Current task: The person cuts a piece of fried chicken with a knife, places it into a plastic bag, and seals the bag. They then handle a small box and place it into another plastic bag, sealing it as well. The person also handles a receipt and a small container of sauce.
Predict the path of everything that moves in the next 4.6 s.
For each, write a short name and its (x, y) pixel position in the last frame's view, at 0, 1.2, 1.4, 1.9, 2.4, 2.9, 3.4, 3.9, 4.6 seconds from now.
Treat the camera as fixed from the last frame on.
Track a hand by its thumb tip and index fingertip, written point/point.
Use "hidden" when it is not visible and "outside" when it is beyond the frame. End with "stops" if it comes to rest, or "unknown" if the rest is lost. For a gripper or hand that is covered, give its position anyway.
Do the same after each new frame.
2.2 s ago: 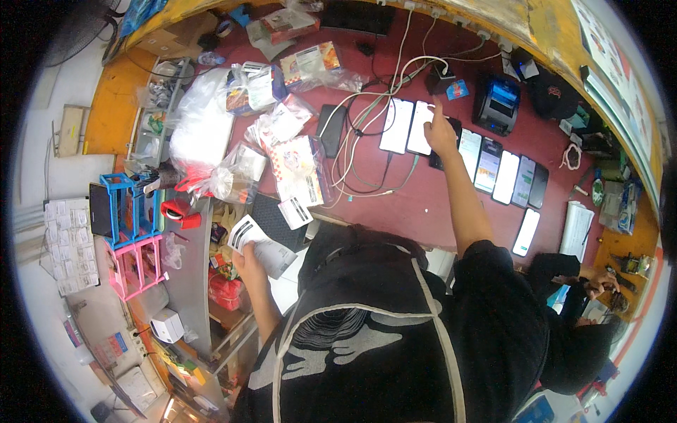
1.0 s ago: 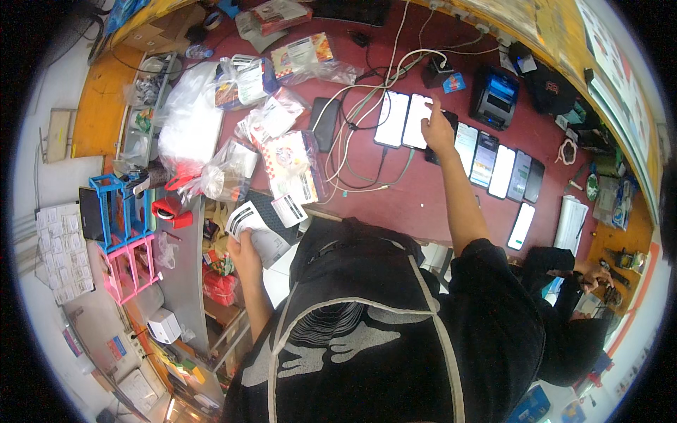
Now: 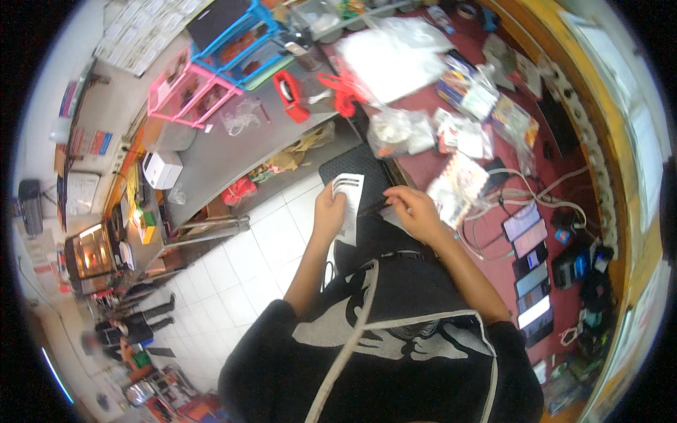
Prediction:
white printed receipt: (348, 206) (268, 225) (268, 203) (278, 209) (320, 150) (392, 182) (416, 178) hidden hidden
left hand: (341, 196)/(349, 183) (262, 221)/(260, 212) (264, 201)/(261, 192) (276, 202)/(273, 194) (328, 147)/(330, 134) (397, 178)/(404, 171) (398, 186)/(399, 185) (299, 118)/(284, 106) (304, 120)/(297, 109)
right hand: (397, 199)/(390, 192) (309, 126)/(314, 128) (308, 124)/(315, 122) (308, 148)/(311, 153) (330, 129)/(333, 127) (424, 160)/(425, 157) (432, 146)/(436, 155) (321, 108)/(324, 106) (303, 105)/(306, 110)

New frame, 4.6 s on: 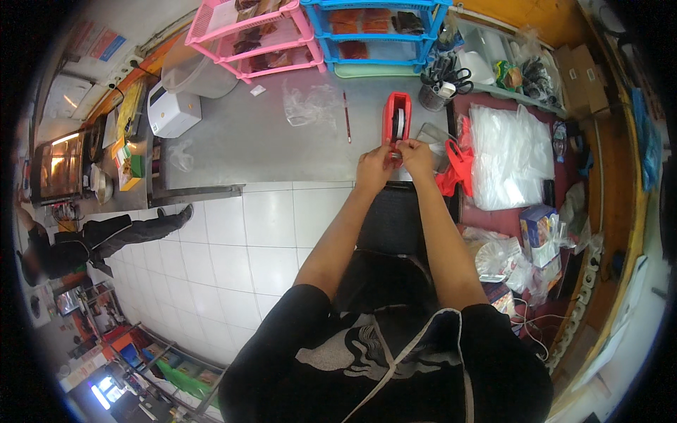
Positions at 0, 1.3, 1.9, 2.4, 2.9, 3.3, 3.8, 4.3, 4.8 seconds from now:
left hand: (392, 161)/(391, 144) (371, 133)/(364, 126) (390, 225)/(386, 213) (330, 260)/(327, 252) (342, 279)/(338, 271) (349, 283)/(345, 276) (356, 306)/(348, 297) (349, 298)/(344, 288) (385, 310)/(385, 301)
right hand: (399, 142)/(398, 148) (446, 314)/(444, 307) (505, 404)/(506, 400) (515, 363)/(513, 380) (517, 358)/(514, 378) (517, 360)/(513, 377) (524, 358)/(532, 365) (520, 365)/(532, 364) (518, 368)/(526, 369)

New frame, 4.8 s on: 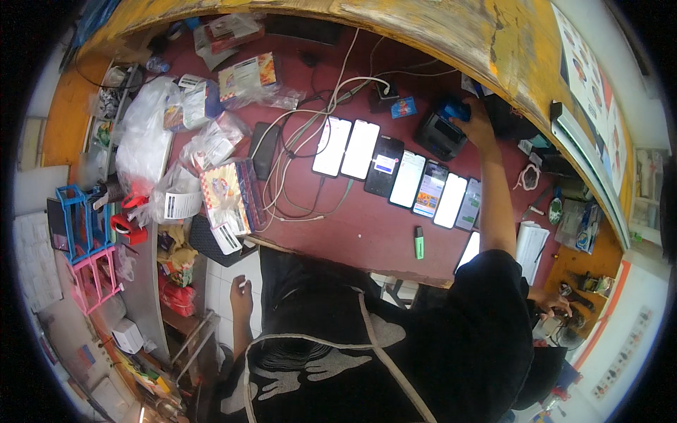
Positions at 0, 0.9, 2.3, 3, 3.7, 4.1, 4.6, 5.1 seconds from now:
left hand: (248, 283)/(244, 278) (256, 288)/(253, 284) (258, 291)/(255, 289) (264, 299)/(263, 297) (264, 293)/(263, 291) (261, 290)/(261, 290) (260, 293)/(260, 290) (266, 296)/(267, 295)
right hand: (453, 118)/(465, 104) (456, 119)/(461, 106) (454, 109)/(461, 87) (458, 112)/(460, 94) (458, 110)/(464, 91) (458, 108)/(467, 92) (362, 158)/(374, 130) (354, 185)/(361, 163)

